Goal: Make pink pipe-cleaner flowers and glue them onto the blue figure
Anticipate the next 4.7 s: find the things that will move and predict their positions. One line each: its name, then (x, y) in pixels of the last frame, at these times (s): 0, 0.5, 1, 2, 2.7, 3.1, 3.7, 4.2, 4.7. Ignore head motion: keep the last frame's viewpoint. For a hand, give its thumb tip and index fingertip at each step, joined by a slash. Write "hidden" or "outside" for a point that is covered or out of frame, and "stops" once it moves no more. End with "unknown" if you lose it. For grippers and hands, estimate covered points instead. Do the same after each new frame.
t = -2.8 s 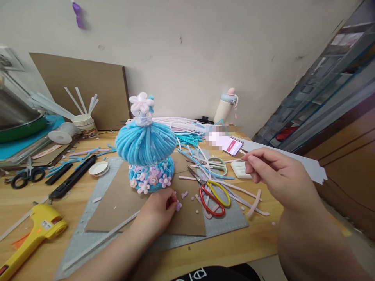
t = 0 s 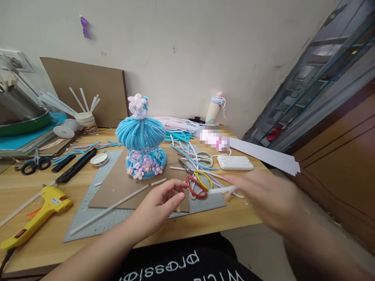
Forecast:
long white pipe cleaner: hidden (198, 205) (194, 195) (193, 181) (187, 174) (186, 167) (202, 172) (191, 184) (190, 191)
left hand: (184, 195)/(188, 191) (172, 218)/(169, 232) (169, 203)/(165, 211) (165, 177)/(162, 180) (163, 179)/(163, 184) (166, 186)/(168, 190) (166, 183)/(165, 187) (167, 180)/(163, 184) (164, 176)/(161, 179)

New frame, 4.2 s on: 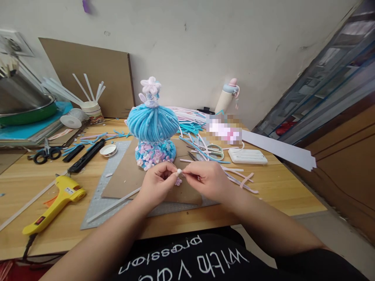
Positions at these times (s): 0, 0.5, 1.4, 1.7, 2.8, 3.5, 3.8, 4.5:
long white pipe cleaner: (208, 178) (208, 184) (204, 207) (224, 218) (214, 210) (212, 209) (214, 210) (208, 182)
left hand: (182, 172)/(177, 176) (178, 168)/(175, 171) (182, 173)/(180, 180) (184, 174)/(181, 176) (185, 174)/(185, 176) (183, 174)/(182, 174) (185, 177)/(186, 177) (185, 175)/(183, 178)
right hand: (187, 175)/(185, 181) (182, 176)/(178, 182) (179, 174)/(178, 173) (180, 172)/(180, 172) (183, 173)/(184, 180) (180, 179)/(182, 184) (182, 182)/(186, 184) (183, 181)/(184, 174)

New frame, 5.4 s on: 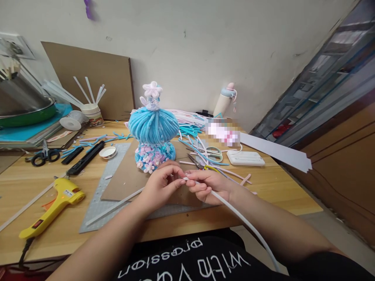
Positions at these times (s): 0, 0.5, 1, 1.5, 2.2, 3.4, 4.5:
long white pipe cleaner: (240, 216) (232, 218) (224, 206) (225, 203) (222, 207) (223, 209) (259, 199)
left hand: (186, 180)/(185, 179) (187, 182)/(185, 184) (190, 183)/(187, 186) (188, 181)/(184, 185) (191, 186)/(185, 190) (191, 186)/(185, 191) (192, 198)/(189, 200)
right hand: (187, 177)/(187, 177) (186, 183)/(186, 185) (188, 187)/(186, 184) (186, 183)/(186, 184) (190, 188)/(190, 188) (187, 190)/(191, 188) (213, 174)/(214, 166)

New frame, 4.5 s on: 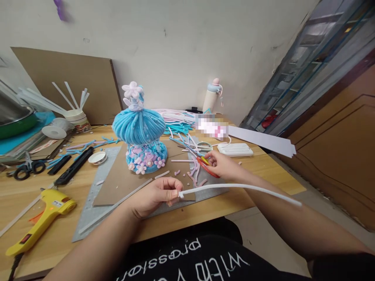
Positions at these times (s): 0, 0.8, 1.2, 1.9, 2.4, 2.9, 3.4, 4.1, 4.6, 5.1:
long white pipe cleaner: (240, 186) (192, 147) stops
red and yellow scissors: (202, 161) (222, 204) (221, 202) (219, 198) (210, 202) (210, 205) (211, 204) (209, 188) (204, 183) (204, 168)
small white pipe-cleaner coil: (181, 195) (193, 179) (194, 177) (192, 173) (188, 177) (187, 177) (185, 177) hidden hidden (181, 174)
left hand: (181, 193)/(179, 196) (193, 174)/(191, 178) (195, 176)/(195, 182) (188, 174)/(189, 173) (188, 178)/(186, 179) (186, 178)/(184, 181) (190, 180)/(181, 186) (189, 169)/(187, 169) (189, 163)/(186, 162) (181, 175)/(178, 177)
right hand: (204, 168)/(204, 161) (214, 213)/(215, 212) (211, 203)/(214, 213) (211, 185)/(212, 211) (197, 200)/(204, 211) (197, 205)/(205, 206) (197, 211)/(206, 205) (194, 183)/(202, 196) (193, 169)/(201, 188) (204, 170)/(206, 172)

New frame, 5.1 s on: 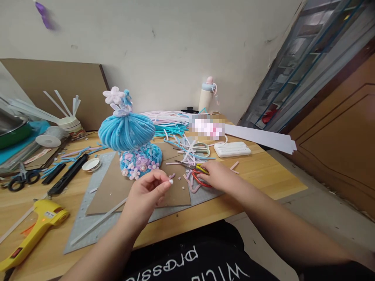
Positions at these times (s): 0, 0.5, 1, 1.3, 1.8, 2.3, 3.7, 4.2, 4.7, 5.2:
small white pipe-cleaner coil: (171, 181) (162, 198) (145, 205) hidden hidden hidden hidden hidden hidden (135, 224)
left hand: (171, 182)/(168, 184) (155, 202)/(163, 199) (142, 208)/(144, 211) (131, 221)/(134, 228) (130, 223)/(134, 227) (132, 223)/(134, 222) (133, 228)/(133, 222) (132, 227)/(133, 221) (133, 228)/(134, 222) (128, 229)/(134, 223)
right hand: (199, 173)/(202, 175) (163, 200)/(161, 199) (168, 189)/(163, 190) (173, 189)/(170, 191) (174, 193)/(171, 194) (174, 196)/(171, 198) (172, 199)/(171, 202) (172, 199)/(169, 202) (172, 199)/(169, 202) (169, 199)/(168, 204)

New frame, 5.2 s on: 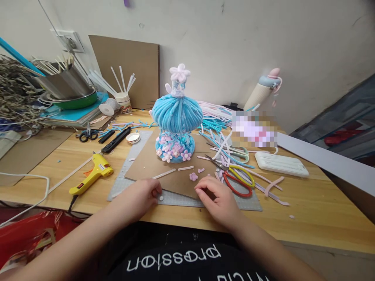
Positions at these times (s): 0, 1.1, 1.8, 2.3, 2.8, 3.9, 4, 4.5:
small white pipe-cleaner coil: (161, 198) hidden (183, 199) (182, 196) (185, 192) (187, 187) (188, 190) (187, 190)
left hand: (155, 200)/(160, 197) (169, 203)/(170, 207) (184, 196)/(183, 199) (183, 195)/(183, 197) (185, 187)/(183, 198) (189, 186)/(188, 192) (190, 189)/(188, 194) (188, 191)/(185, 195)
right hand: (199, 190)/(197, 194) (194, 202)/(191, 207) (183, 197)/(185, 200) (186, 194)/(185, 196) (187, 191)/(189, 194) (188, 188)/(189, 190) (189, 188)/(190, 191) (208, 182)/(208, 174)

